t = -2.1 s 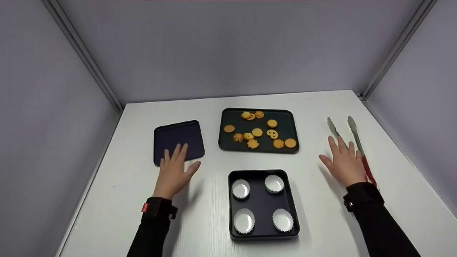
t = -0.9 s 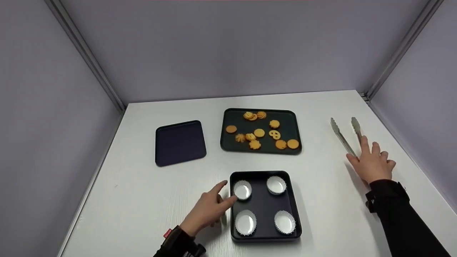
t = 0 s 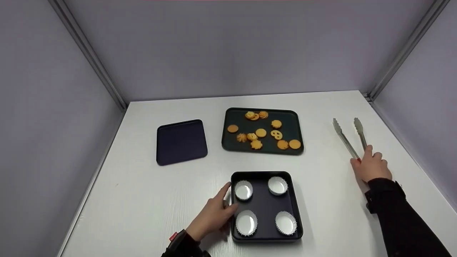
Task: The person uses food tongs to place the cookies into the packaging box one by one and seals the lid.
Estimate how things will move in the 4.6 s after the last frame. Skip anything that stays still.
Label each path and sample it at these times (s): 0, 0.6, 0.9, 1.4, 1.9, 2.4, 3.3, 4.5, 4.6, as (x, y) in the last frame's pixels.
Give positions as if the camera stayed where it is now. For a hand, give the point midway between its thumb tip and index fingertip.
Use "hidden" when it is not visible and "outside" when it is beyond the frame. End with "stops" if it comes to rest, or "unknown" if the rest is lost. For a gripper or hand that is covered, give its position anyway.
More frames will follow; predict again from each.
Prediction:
metal tongs with red handles: (358, 148) (358, 146) (349, 136) (311, 134) (297, 136) (298, 137) (301, 135) (310, 184) (310, 183)
round scalloped cookie: (276, 124) (276, 124) (276, 124) (276, 124) (276, 124) (278, 124) (279, 124) (277, 183) (277, 183)
right hand: (361, 153) (362, 153) (350, 146) (318, 146) (308, 148) (308, 148) (314, 148) (331, 193) (331, 193)

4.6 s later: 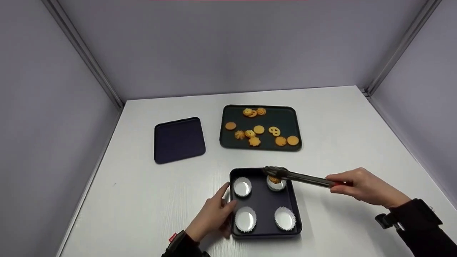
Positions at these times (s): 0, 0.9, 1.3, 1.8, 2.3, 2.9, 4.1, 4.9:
metal tongs with red handles: (308, 179) (307, 179) (312, 176) (320, 155) (319, 155) (311, 144) (301, 142) (301, 143)
round scalloped cookie: (275, 179) (274, 190) stops
right hand: (329, 188) (326, 186) (332, 184) (337, 168) (337, 166) (328, 160) (315, 156) (319, 157)

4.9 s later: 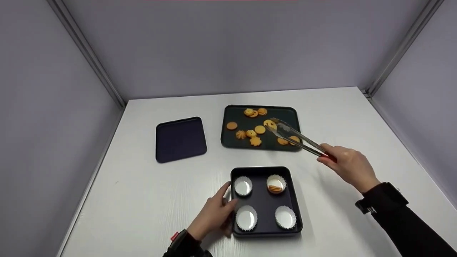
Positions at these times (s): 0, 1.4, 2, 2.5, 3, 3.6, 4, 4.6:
metal tongs with red handles: (302, 142) (283, 185) (280, 185) (280, 185) (284, 183) (295, 163) (296, 153) (291, 143)
pretzel-shaped cookie: (270, 124) (245, 183) stops
right hand: (319, 157) (305, 191) (301, 190) (300, 189) (304, 186) (315, 173) (314, 165) (311, 159)

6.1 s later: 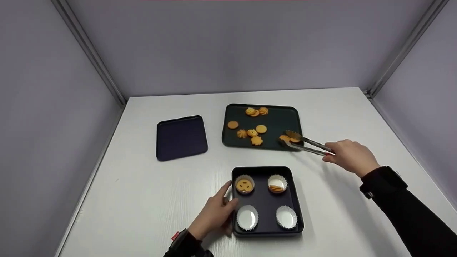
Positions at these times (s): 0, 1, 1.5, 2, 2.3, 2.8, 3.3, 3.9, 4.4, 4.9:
metal tongs with red handles: (309, 145) (304, 143) (306, 146) (313, 169) (316, 180) (318, 189) (320, 197) (323, 203) (324, 208) (325, 208)
round orange cookie: (284, 139) (277, 133) (276, 135) (273, 161) (273, 173) (273, 184) (273, 195) (278, 204) (279, 210) (277, 215)
right hand: (328, 160) (321, 157) (326, 160) (336, 179) (338, 189) (342, 196) (344, 203) (349, 211) (350, 215) (353, 215)

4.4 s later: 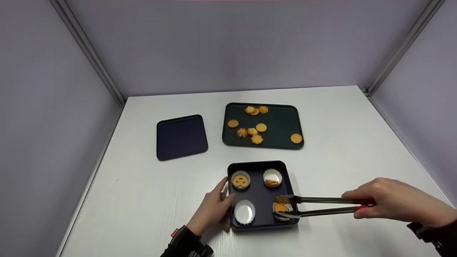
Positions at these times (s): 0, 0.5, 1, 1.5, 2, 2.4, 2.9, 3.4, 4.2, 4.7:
metal tongs with red handles: (326, 206) (326, 205) (326, 196) (316, 163) (305, 144) (293, 142) (284, 142) stops
right hand: (351, 212) (354, 212) (351, 202) (339, 172) (325, 160) (314, 157) (303, 153) stops

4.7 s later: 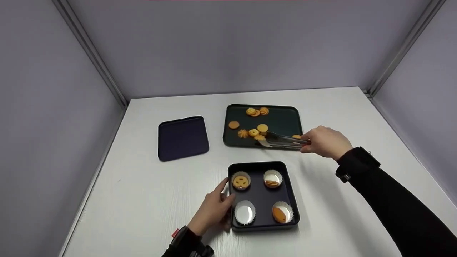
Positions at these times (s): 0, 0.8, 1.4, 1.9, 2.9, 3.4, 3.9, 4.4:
metal tongs with red handles: (284, 142) (293, 149) (291, 190) (287, 199) (285, 201) (285, 201) (285, 201) (289, 191)
flower-shaped cookie: (260, 138) (252, 144) (245, 195) (244, 208) (245, 212) stops
right hand: (303, 152) (315, 158) (316, 191) (310, 198) (308, 202) (307, 202) (307, 202) (312, 192)

